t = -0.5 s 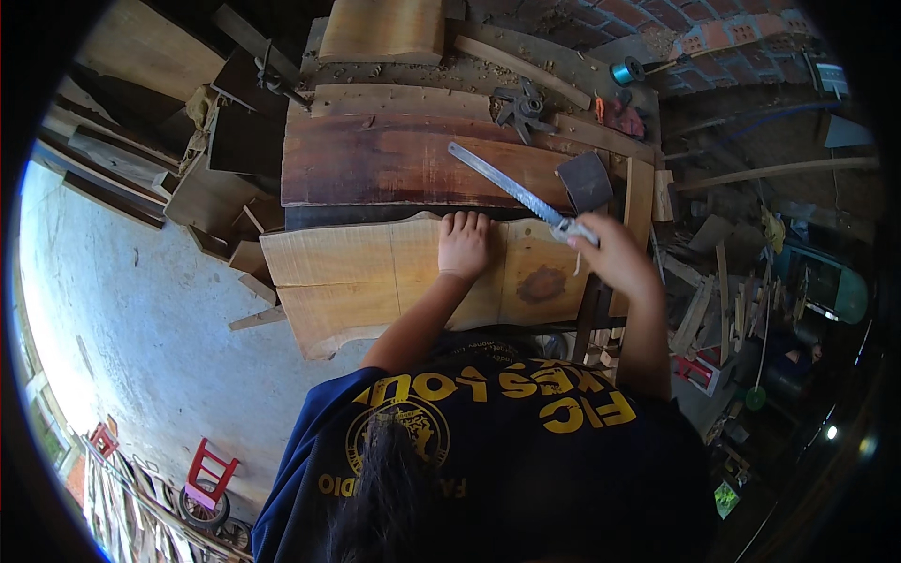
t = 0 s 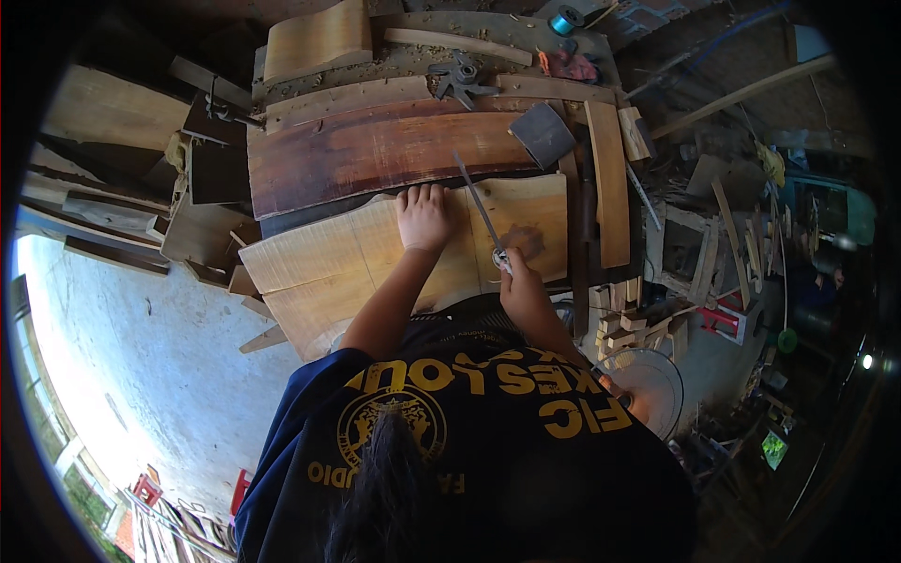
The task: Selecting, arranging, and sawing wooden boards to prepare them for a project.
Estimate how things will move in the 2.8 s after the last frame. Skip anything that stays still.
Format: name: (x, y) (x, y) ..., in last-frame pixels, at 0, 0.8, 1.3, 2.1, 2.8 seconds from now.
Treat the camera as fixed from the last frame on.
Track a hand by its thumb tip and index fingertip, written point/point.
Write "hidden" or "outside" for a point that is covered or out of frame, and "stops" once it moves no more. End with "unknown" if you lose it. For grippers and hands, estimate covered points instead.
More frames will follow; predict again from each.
hand saw with a pale handle: (484, 217) (489, 248) (489, 250) (477, 233) (467, 217)
right hand: (504, 270)/(507, 256) (509, 306)/(512, 297) (511, 307)/(512, 299) (495, 276)/(495, 265) (473, 263)/(479, 249)

